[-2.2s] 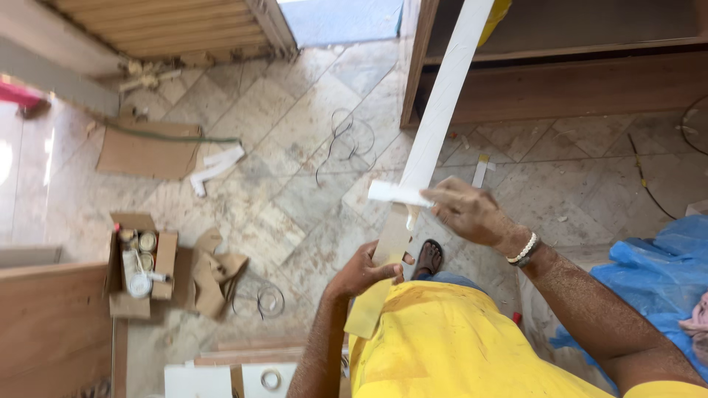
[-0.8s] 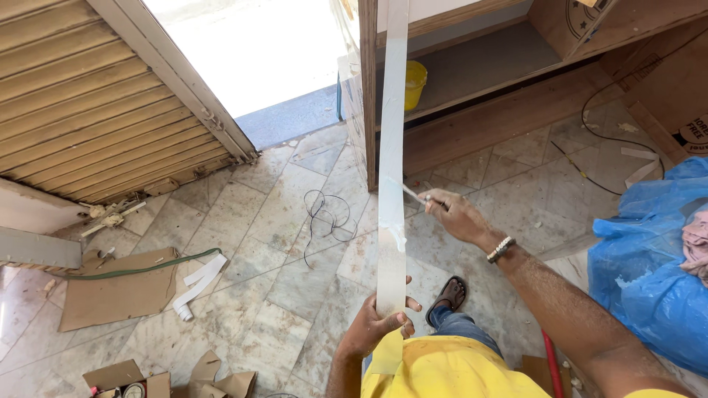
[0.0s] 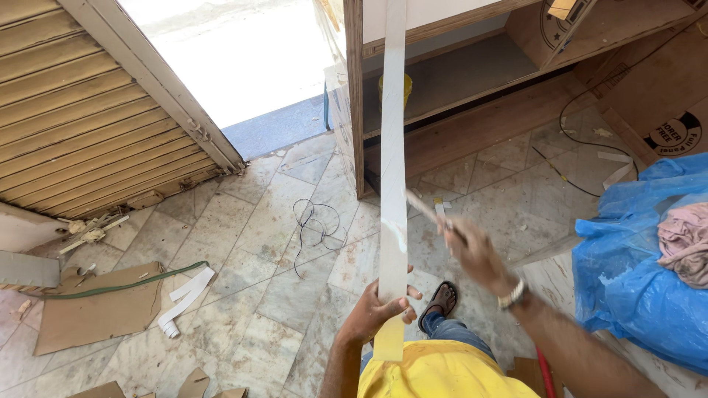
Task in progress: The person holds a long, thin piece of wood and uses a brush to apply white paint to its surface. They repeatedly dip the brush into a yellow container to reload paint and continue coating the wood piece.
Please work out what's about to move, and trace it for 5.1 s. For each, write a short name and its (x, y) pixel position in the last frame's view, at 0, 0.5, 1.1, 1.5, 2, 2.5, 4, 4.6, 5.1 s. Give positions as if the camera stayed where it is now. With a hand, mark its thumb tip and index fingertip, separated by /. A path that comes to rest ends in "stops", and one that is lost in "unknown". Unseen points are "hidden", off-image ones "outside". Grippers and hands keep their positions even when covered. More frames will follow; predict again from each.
long thin white-coated wood strip: (393, 149) (403, 149) (393, 167) (395, 161) (403, 154) stops
flat paint spreader: (435, 218) (414, 235) (413, 198) (408, 245) (435, 216) (423, 281) (451, 248) (432, 278) (436, 278)
left hand: (409, 301)/(408, 269) (420, 291)/(417, 264) (411, 293)/(407, 266) (415, 291)/(413, 272) (429, 313)/(422, 282) (426, 310)/(421, 291) (431, 292)/(421, 285) (435, 290)/(423, 279) (419, 289)/(419, 288)
right hand: (449, 233)/(440, 227) (427, 244)/(420, 232) (431, 212)/(424, 204) (420, 262)/(416, 247) (442, 228)/(436, 217) (439, 292)/(433, 279) (461, 264)/(452, 252) (444, 296)/(441, 279) (433, 308)/(439, 293)

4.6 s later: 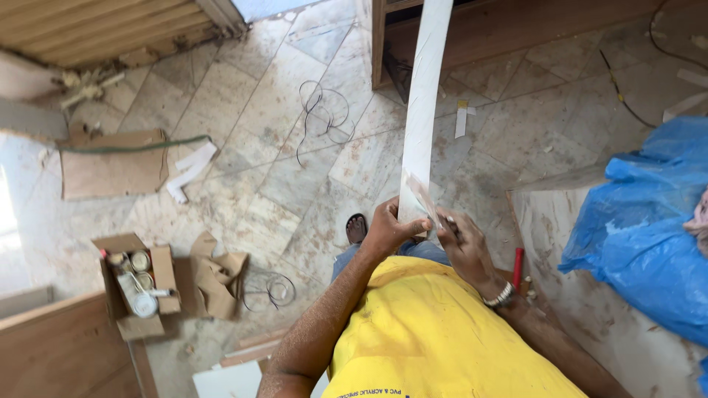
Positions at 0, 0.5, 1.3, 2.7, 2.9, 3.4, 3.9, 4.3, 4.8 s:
long thin white-coated wood strip: (426, 72) (427, 64) (430, 90) (423, 87) (421, 81) (426, 89) (421, 89) (415, 82) (408, 85)
flat paint spreader: (431, 210) (436, 211) (432, 229) (434, 235) (445, 237) (430, 192) (426, 216) (421, 256) (413, 252)
left hand: (429, 225)/(422, 210) (414, 220)/(416, 216) (400, 145)/(441, 157) (403, 140)/(433, 154) (401, 142)/(430, 153) (400, 146)/(432, 157) (397, 145)/(429, 155) (391, 142)/(423, 151) (383, 138)/(414, 146)
right hand: (440, 230)/(441, 212) (424, 240)/(435, 225) (421, 254)/(434, 234) (442, 249)/(438, 236) (452, 251)/(448, 234) (437, 215)/(435, 198) (436, 235)/(434, 217) (438, 283)/(434, 258) (425, 272)/(423, 252)

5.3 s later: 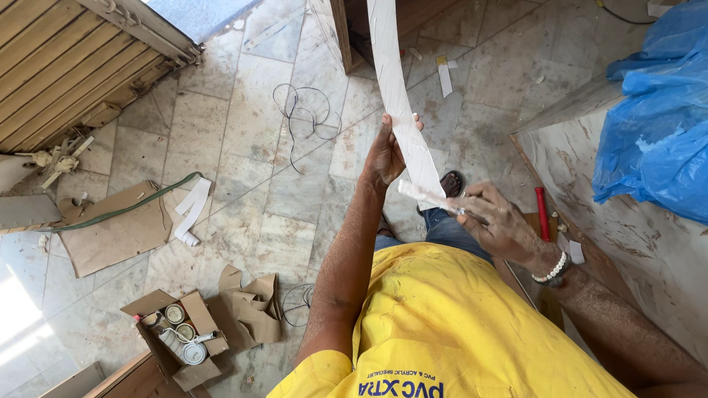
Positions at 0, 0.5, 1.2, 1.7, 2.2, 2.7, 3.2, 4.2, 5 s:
long thin white-coated wood strip: (387, 61) (383, 58) (388, 67) (394, 63) (402, 60) (410, 58) (414, 41) (441, 54) (438, 37)
flat paint spreader: (440, 202) (459, 199) (441, 227) (449, 217) (466, 211) (464, 155) (485, 134) (496, 212) (522, 150)
left hand: (383, 118)/(414, 118) (379, 119)/(409, 117) (381, 118)/(409, 117) (384, 117)/(417, 118) (388, 112)/(426, 112) (400, 106)/(436, 107) (417, 98)/(447, 99) (428, 96)/(463, 99) (422, 89)/(469, 89)
right hand: (457, 220)/(448, 202) (458, 211)/(457, 197) (460, 245)/(455, 228) (471, 232)/(465, 215) (479, 217)/(467, 213) (475, 175)/(468, 154) (509, 149)/(495, 132) (527, 219)/(513, 201) (540, 170)/(509, 164)

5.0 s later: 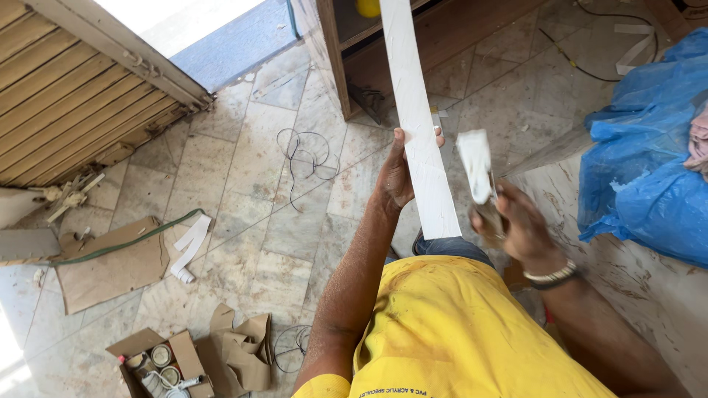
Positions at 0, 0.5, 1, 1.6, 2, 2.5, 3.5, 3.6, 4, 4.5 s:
long thin white-coated wood strip: (408, 88) (412, 85) (411, 89) (409, 90) (412, 57) outside outside outside outside outside
flat paint spreader: (482, 186) (484, 231) (457, 207) (473, 197) (557, 224) (559, 152) (602, 63) (599, 65) (586, 68) (538, 21)
left hand: (396, 131)/(438, 132) (400, 131)/(441, 131) (395, 134)/(434, 136) (394, 129)/(432, 130) (391, 106)/(439, 109) (398, 30)/(465, 29) outside (426, 1)/outside outside outside
right hand: (498, 203)/(472, 198) (503, 235)/(474, 233) (467, 226)/(464, 210) (479, 214)/(472, 194) (579, 247)/(564, 230) (578, 167)/(556, 157) (617, 76)/(599, 75) (615, 76)/(597, 76) (602, 74)/(587, 73) (552, 26)/(541, 28)

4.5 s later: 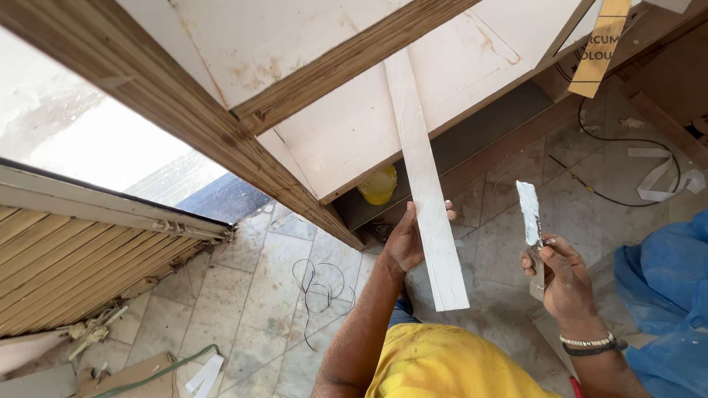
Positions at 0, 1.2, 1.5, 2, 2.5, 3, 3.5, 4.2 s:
long thin white-coated wood strip: (417, 155) (442, 98) (420, 122) (420, 122) (420, 122) (420, 122) (407, 112) (430, 124)
flat paint spreader: (533, 238) (607, 300) (607, 298) (560, 319) outside (550, 320) hidden hidden
left hand: (407, 201)/(446, 201) (372, 177)/(407, 172) (358, 199)/(393, 187) (404, 222)/(378, 210) (391, 202)/(362, 186) (376, 191)/(419, 192) (376, 164)/(420, 164) (398, 208)/(440, 196)
right hand: (548, 250)/(537, 242) (624, 313)/(607, 302) (625, 312)/(603, 301) (581, 348)/(562, 324) outside (563, 336)/(548, 322) (404, 189)/(416, 186) (466, 86)/(411, 101)

